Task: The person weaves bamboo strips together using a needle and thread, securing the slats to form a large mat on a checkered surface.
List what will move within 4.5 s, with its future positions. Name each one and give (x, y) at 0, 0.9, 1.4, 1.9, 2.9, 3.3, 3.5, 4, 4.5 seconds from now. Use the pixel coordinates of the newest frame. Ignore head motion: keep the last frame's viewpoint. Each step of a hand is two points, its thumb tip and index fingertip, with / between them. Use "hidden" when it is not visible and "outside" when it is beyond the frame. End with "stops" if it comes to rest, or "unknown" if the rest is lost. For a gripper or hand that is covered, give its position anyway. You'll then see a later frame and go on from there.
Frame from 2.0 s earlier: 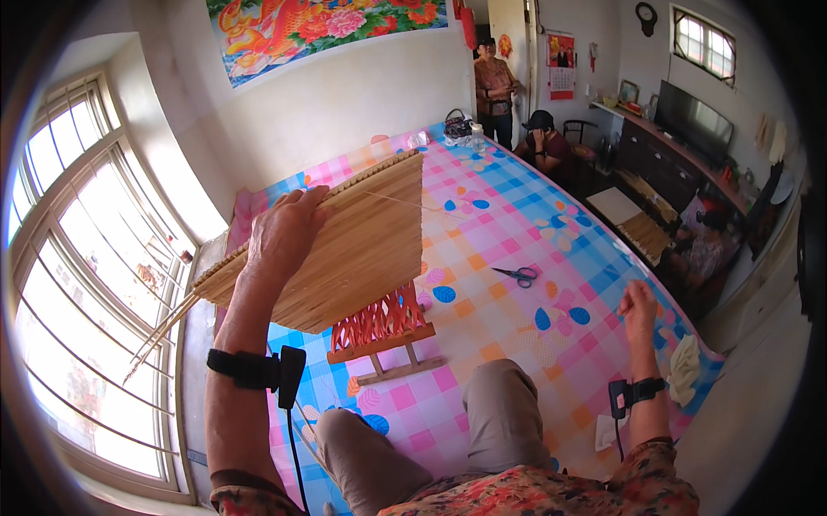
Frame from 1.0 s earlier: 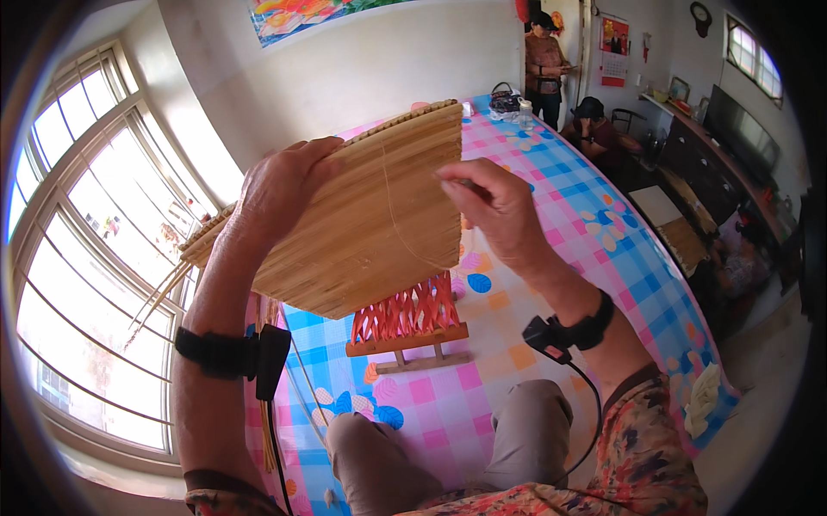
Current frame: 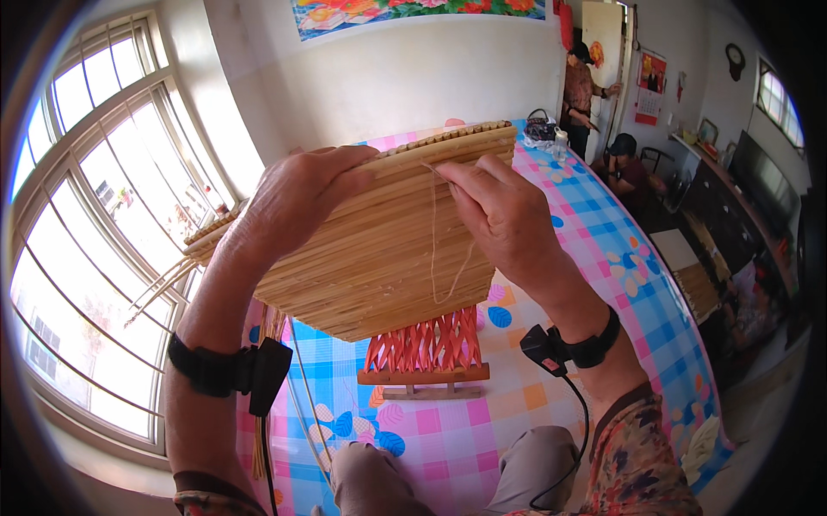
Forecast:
bamboo slat mat: (377, 241) (381, 245) (379, 244) (380, 246) (425, 372) (439, 387) stops
needle with white thread: (432, 168) (431, 171) (431, 171) (436, 175) (504, 369) (514, 424) (511, 429) (520, 433) (519, 432)
left hand: (367, 173)/(363, 155) (374, 177)/(366, 162) (371, 181)/(366, 162) (371, 193)/(367, 166) (432, 391)/(428, 336) (445, 446)/(449, 404) (441, 449)/(454, 412) (447, 450)/(472, 421) (445, 453)/(466, 421)
right hand: (456, 196)/(445, 171) (452, 196)/(440, 171) (452, 191)/(440, 169) (461, 193)/(449, 173) (522, 387)/(515, 368) (522, 444)/(524, 430) (522, 448)/(520, 433) (538, 456)/(530, 439) (537, 451)/(531, 435)

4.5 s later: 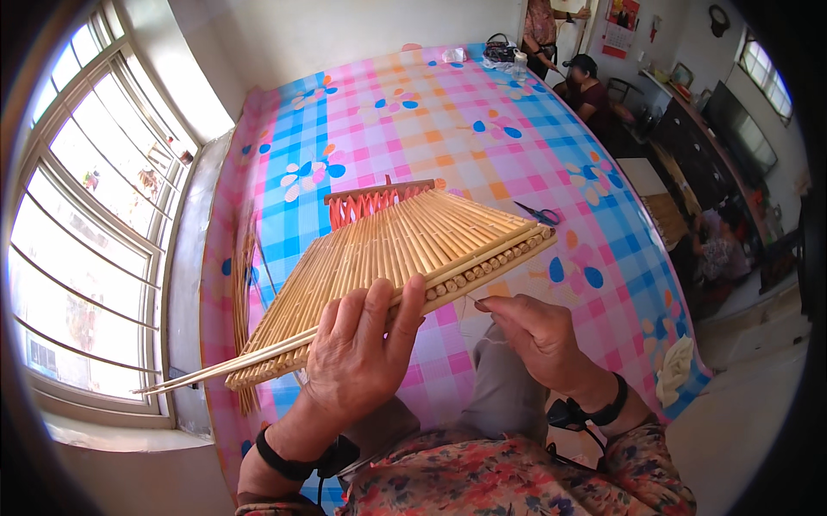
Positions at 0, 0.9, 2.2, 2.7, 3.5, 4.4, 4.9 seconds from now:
bamboo slat mat: (390, 252) (380, 252) (375, 253) (373, 261) (393, 288) (387, 295) (388, 298)
needle with white thread: (473, 299) (463, 299) (454, 309) (464, 336) (476, 368) stops
left hand: (402, 321)/(414, 276) (397, 322)/(400, 284) (390, 331)/(396, 293) (395, 341)/(402, 304) (415, 383)/(423, 347) stops
right hand: (495, 323)/(485, 300) (483, 314)/(469, 294) (465, 314)/(454, 293) (468, 326)/(460, 308) (481, 357)/(469, 358) (475, 348)/(467, 354) (477, 354)/(470, 356)

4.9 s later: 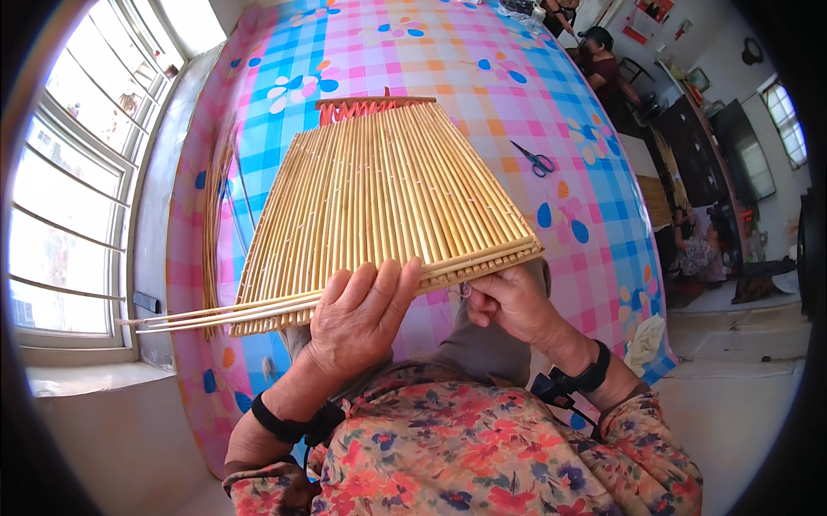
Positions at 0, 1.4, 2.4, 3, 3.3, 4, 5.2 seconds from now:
bamboo slat mat: (379, 196) (370, 193) (357, 194) (336, 196) (336, 204) (340, 197) (339, 208)
needle with white thread: (463, 289) (448, 284) (423, 285) (403, 277) hidden hidden outside
left hand: (394, 300)/(411, 257) (389, 296)/(402, 252) (397, 306)/(406, 274) (391, 306)/(394, 282) (390, 309)/(393, 291) (395, 305)/(395, 287) (395, 290)/(391, 278)
right hand: (468, 274)/(460, 277) (451, 266)/(449, 272) (432, 297)/(440, 292) (412, 293)/(420, 284) (410, 295)/(411, 288) (424, 297)/(431, 287) outside

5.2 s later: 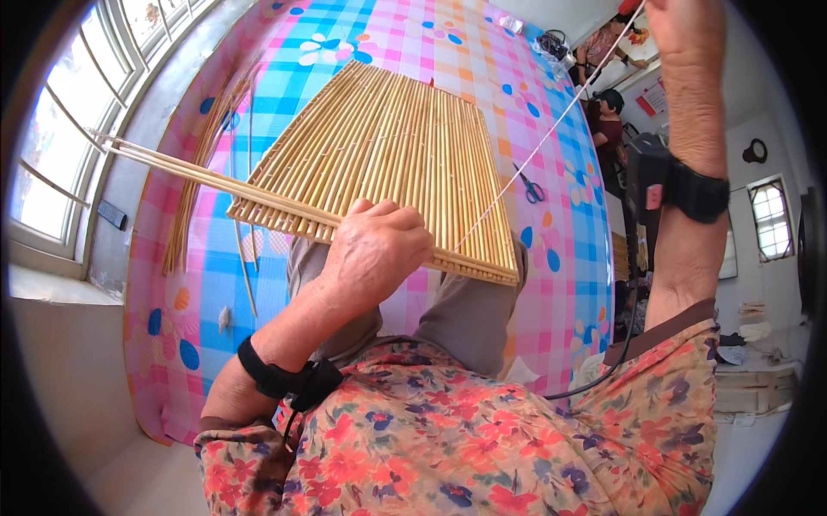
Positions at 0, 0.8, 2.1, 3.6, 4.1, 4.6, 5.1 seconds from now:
bamboo slat mat: (388, 161) (387, 156) (403, 151) (414, 157) stops
needle with white thread: (646, 3) (460, 203) (496, 232) (645, 321) (689, 328) (723, 306) (491, 278)
left hand: (418, 256)/(418, 244) (418, 259)/(421, 248) (422, 272)/(428, 253) (385, 249)/(388, 238) (387, 248)/(392, 238) (390, 245)/(398, 236) (397, 249)/(402, 240)
right hand: outside (464, 210)/(469, 204) (506, 231)/(506, 228) (646, 324)/(644, 323) (690, 332)/(690, 329) (734, 311)/(740, 299) (499, 292)/(494, 286)

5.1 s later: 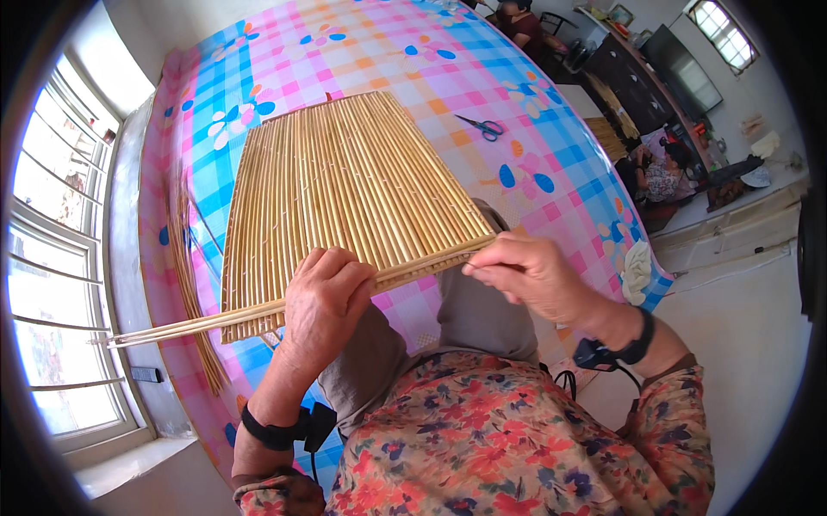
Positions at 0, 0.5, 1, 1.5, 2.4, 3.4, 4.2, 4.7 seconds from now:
needle with white thread: (467, 264) (432, 273) (428, 274) (429, 273) (429, 275) (435, 275) stops
left hand: (370, 285)/(369, 275) (379, 285)/(381, 271) (384, 285)/(385, 271) (382, 284)/(383, 273) (381, 286)/(384, 273) (386, 294)/(395, 274) (388, 278)/(393, 264) (389, 280)/(395, 266)
right hand: (481, 274)/(474, 270) (442, 286)/(437, 267) (448, 293)/(436, 272) (453, 295)/(438, 272) (456, 298)/(438, 272) (442, 287)/(447, 279) (452, 290)/(451, 279) (451, 289)/(448, 277)

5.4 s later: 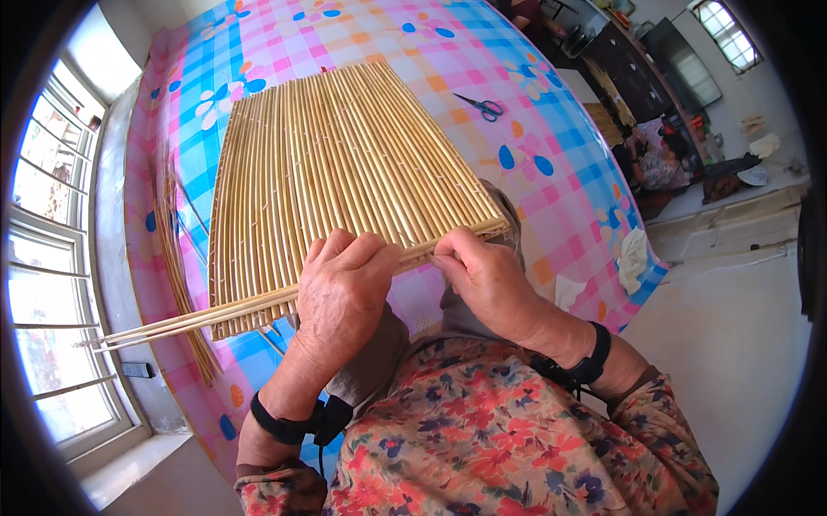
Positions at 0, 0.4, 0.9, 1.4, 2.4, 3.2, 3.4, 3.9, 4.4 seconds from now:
bamboo slat mat: (336, 168) (331, 171) (323, 173) (330, 171) (333, 169) (329, 176) (332, 174) (334, 186) (328, 220)
needle with white thread: (432, 255) (431, 244) (404, 231) outside (410, 210) (381, 186) (389, 171) (480, 173) (416, 289)
left hand: (386, 270)/(394, 253) (388, 268)/(395, 252) (388, 275)/(396, 258) (390, 275)/(399, 256) (386, 290)/(397, 258) (393, 308)/(407, 264) (390, 307)/(402, 262) (361, 326)/(366, 294) (344, 356)/(348, 326)
right hand: (434, 260)/(447, 253) (436, 240)/(448, 235) (399, 227)/(408, 225) outside (411, 208)/(413, 205) (374, 185)/(375, 197) (398, 186)/(395, 199) (505, 191)/(486, 182) (451, 281)/(423, 267)

